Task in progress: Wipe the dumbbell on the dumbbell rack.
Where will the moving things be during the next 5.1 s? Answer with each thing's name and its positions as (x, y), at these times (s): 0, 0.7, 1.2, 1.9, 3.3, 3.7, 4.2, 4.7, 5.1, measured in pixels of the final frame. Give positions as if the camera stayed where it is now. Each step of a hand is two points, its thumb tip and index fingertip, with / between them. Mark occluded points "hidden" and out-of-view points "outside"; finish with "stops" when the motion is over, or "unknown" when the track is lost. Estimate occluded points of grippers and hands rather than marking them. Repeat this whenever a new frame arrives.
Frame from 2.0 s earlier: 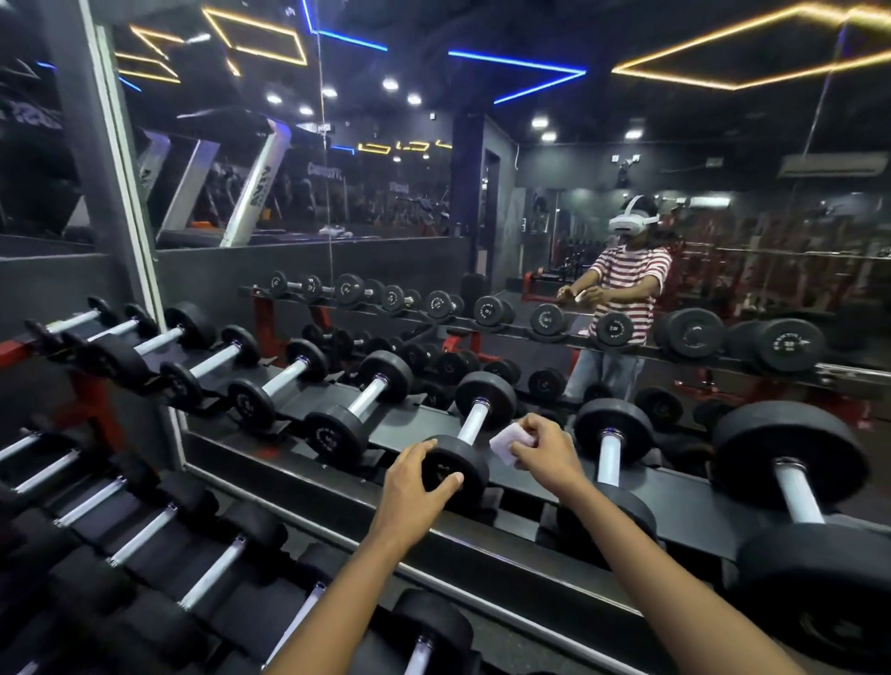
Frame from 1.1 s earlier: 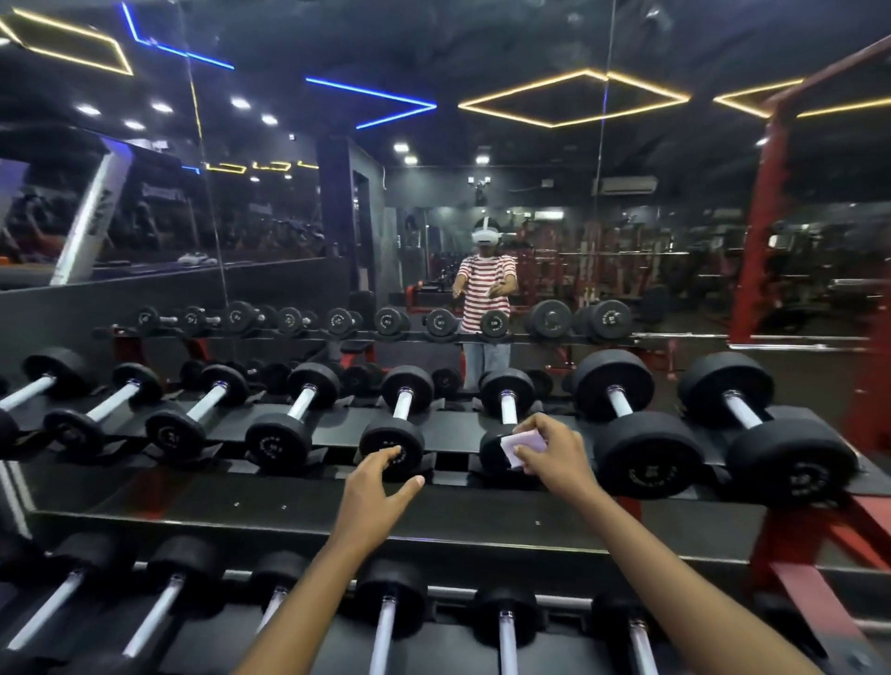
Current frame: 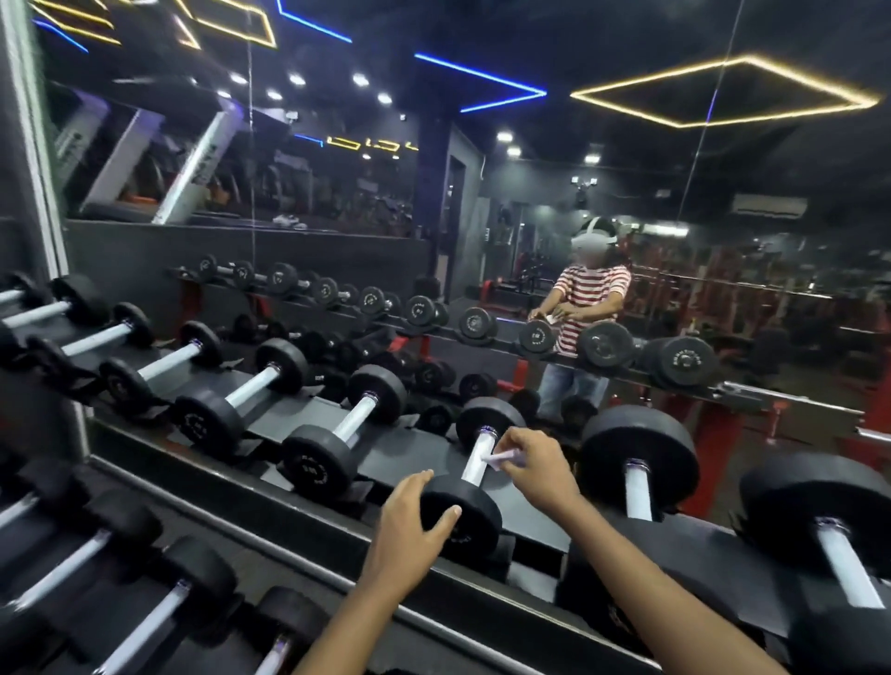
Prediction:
small white wipe: (503, 457) (474, 461) (463, 472) (470, 451) (496, 445) (485, 480) (495, 456) (458, 472) (483, 473)
left hand: (458, 503)/(433, 465) (482, 493)/(452, 458) (481, 496)/(452, 461) (486, 493)/(448, 456) (481, 496)/(449, 460) stops
right hand: (501, 462)/(501, 462) (490, 461)/(475, 465) (481, 477)/(462, 478) (479, 453)/(465, 451) (499, 452)/(494, 452) (491, 492)/(489, 490) (494, 445)/(488, 446) (497, 447)/(459, 476) (468, 489)/(483, 491)

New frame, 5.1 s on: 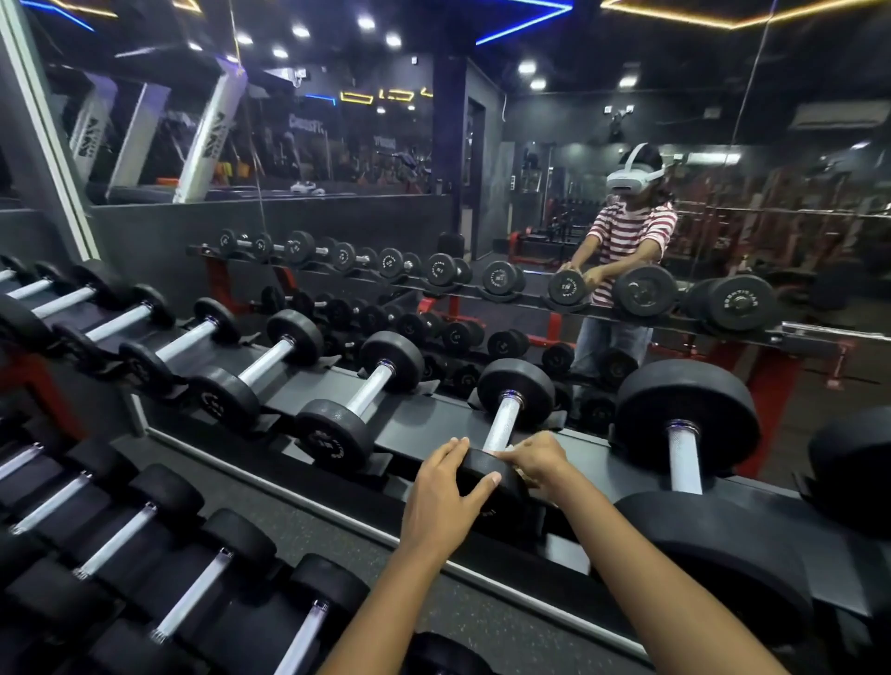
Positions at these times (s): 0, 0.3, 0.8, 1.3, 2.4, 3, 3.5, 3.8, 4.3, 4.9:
small white wipe: (506, 443) (532, 445) (613, 474) (745, 496) hidden (692, 436) (720, 493) hidden hidden hidden
left hand: (497, 470)/(464, 430) (477, 476)/(442, 437) (525, 501)/(491, 453) (604, 524)/(549, 469) (763, 522)/(654, 475) (782, 532)/(667, 475) stops
right hand: (491, 461)/(508, 462) (529, 442)/(537, 445) (622, 482)/(609, 469) (755, 502)/(736, 487) (730, 497)/(703, 495) (698, 438)/(679, 435) (721, 499)/(706, 513) (699, 486)/(666, 498) (680, 451)/(660, 455) (730, 512)/(727, 519)

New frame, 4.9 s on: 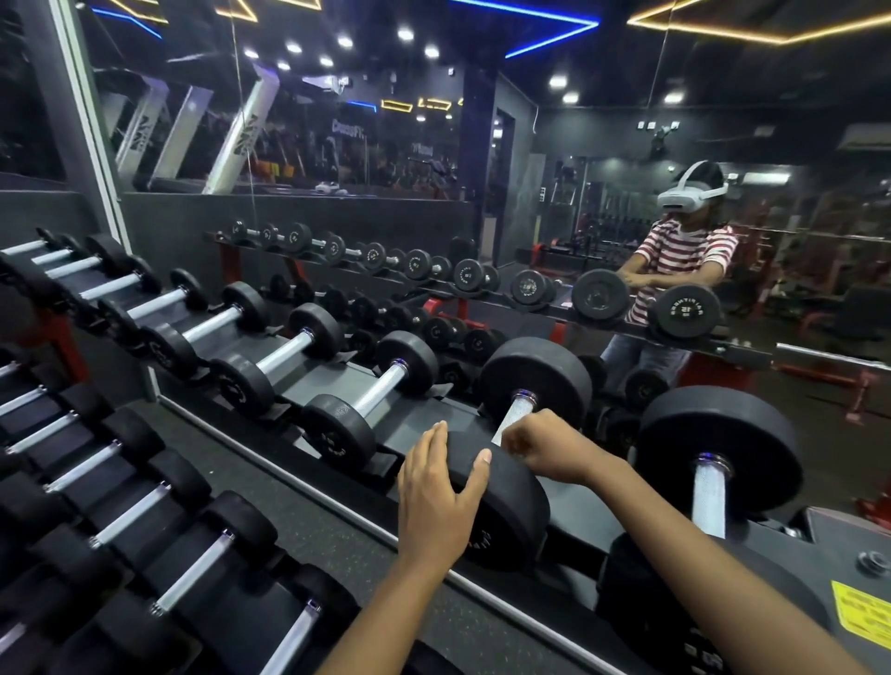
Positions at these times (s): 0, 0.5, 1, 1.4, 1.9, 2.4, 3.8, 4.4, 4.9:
small white wipe: hidden (530, 411) (518, 444) (517, 444) (515, 427) (523, 439) (577, 531) hidden hidden
left hand: (486, 453)/(445, 416) (486, 453)/(445, 415) (486, 453)/(446, 417) (486, 454)/(445, 415) (484, 452)/(445, 416) (484, 453)/(445, 415) (392, 535)/(400, 461) unknown
right hand: (514, 458)/(510, 463) (534, 416)/(535, 418) (516, 452)/(523, 445) (519, 451)/(526, 451) (528, 432)/(522, 426) (516, 431)/(506, 440) (560, 549)/(579, 531) unknown

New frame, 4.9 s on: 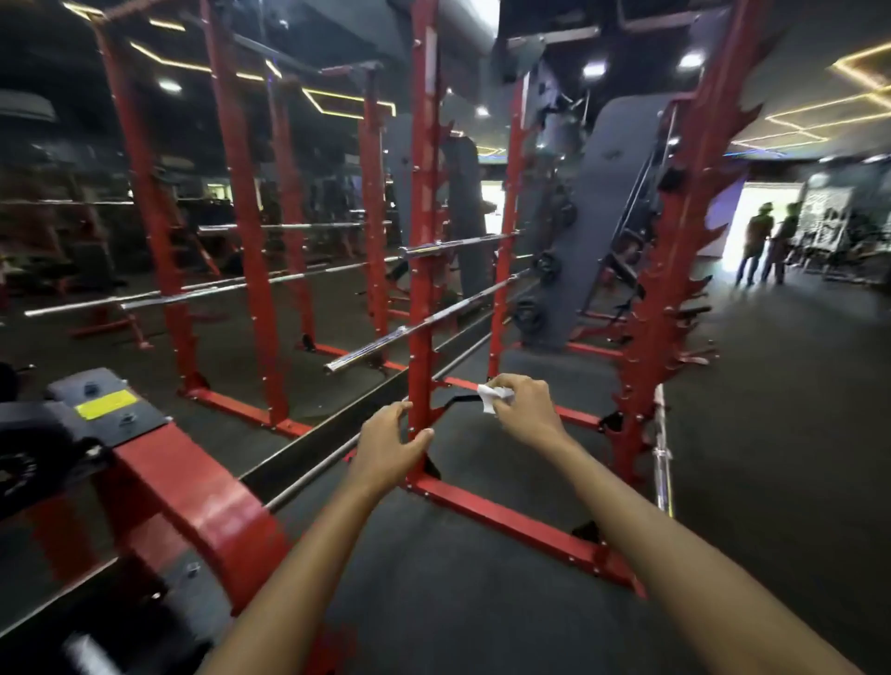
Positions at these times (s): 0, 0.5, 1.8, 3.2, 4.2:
small white wipe: (491, 397) (524, 386) (205, 332) outside outside
left hand: (435, 426)/(415, 400) (468, 399)/(445, 379) (156, 374)/(118, 373) (7, 393)/outside (10, 391)/outside
right hand: (501, 397)/(495, 401) (533, 388)/(529, 394) (207, 336)/(205, 336) (28, 419)/outside (30, 437)/outside

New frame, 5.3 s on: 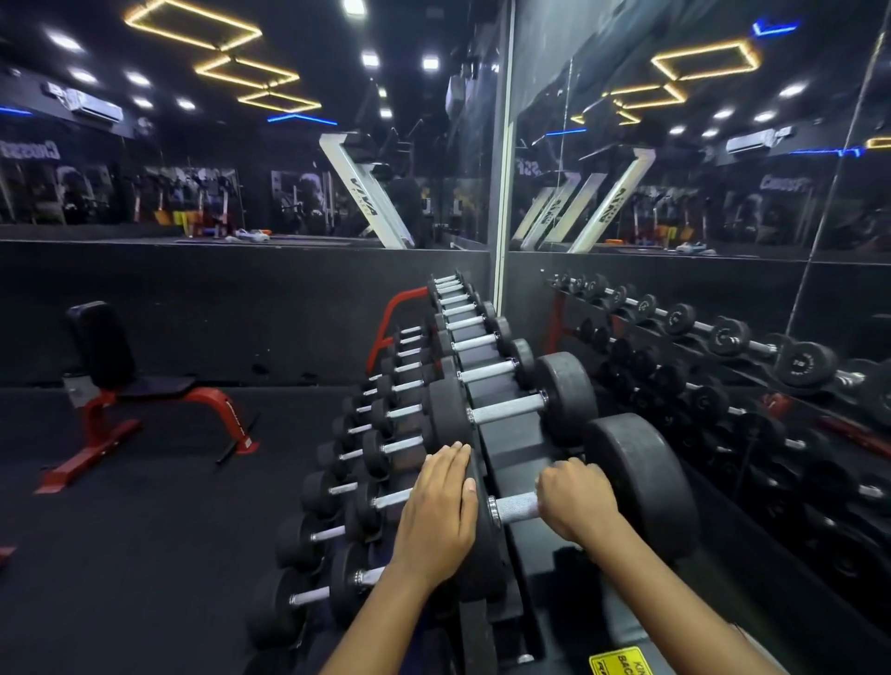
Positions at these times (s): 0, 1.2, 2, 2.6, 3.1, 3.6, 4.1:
small white wipe: hidden (595, 491) (540, 515) (561, 502) (518, 530) (538, 454) (379, 453)
left hand: (469, 480)/(469, 443) (470, 481)/(468, 445) (470, 479)/(468, 445) (468, 479)/(467, 447) (470, 479)/(468, 447) (466, 481)/(456, 444) (302, 529)/(290, 486)
right hand: (547, 479)/(547, 477) (606, 560)/(592, 522) (537, 520)/(536, 524) (575, 509)/(577, 501) (511, 526)/(516, 523) (526, 445)/(535, 461) (367, 455)/(362, 455)

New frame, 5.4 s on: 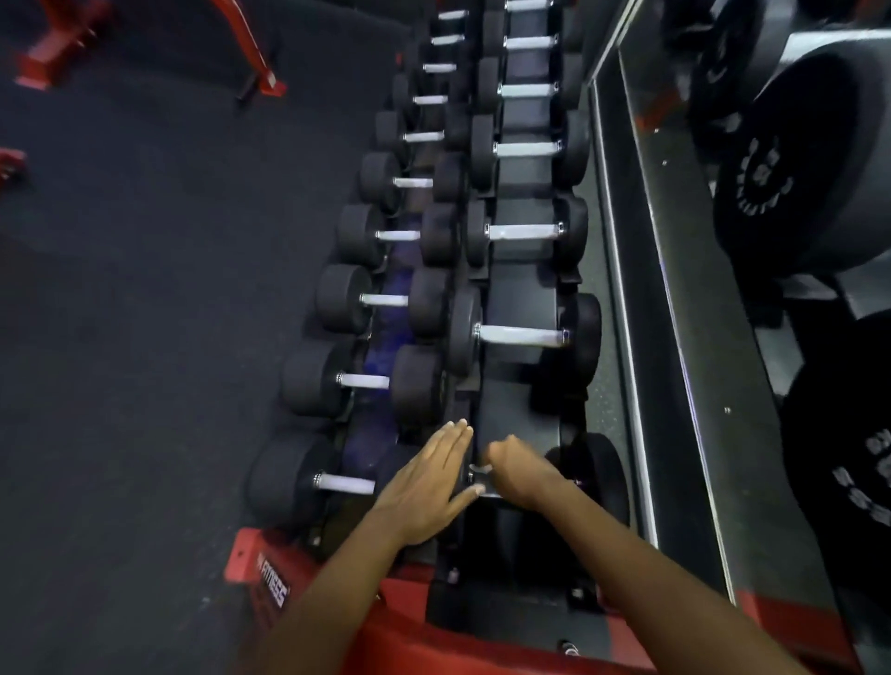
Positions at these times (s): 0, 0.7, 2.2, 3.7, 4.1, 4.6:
small white wipe: (482, 470) (487, 483) hidden hidden (529, 396) (486, 320)
left hand: (484, 481)/(468, 419) (489, 514)/(464, 424) (489, 523)/(463, 425) (474, 540)/(463, 422) (455, 434)/(435, 374) (463, 320)/(465, 285)
right hand: (482, 477)/(495, 476) (503, 477)/(508, 480) (534, 469)/(528, 462) (552, 486)/(539, 465) (525, 384)/(533, 402) (496, 340)/(490, 329)

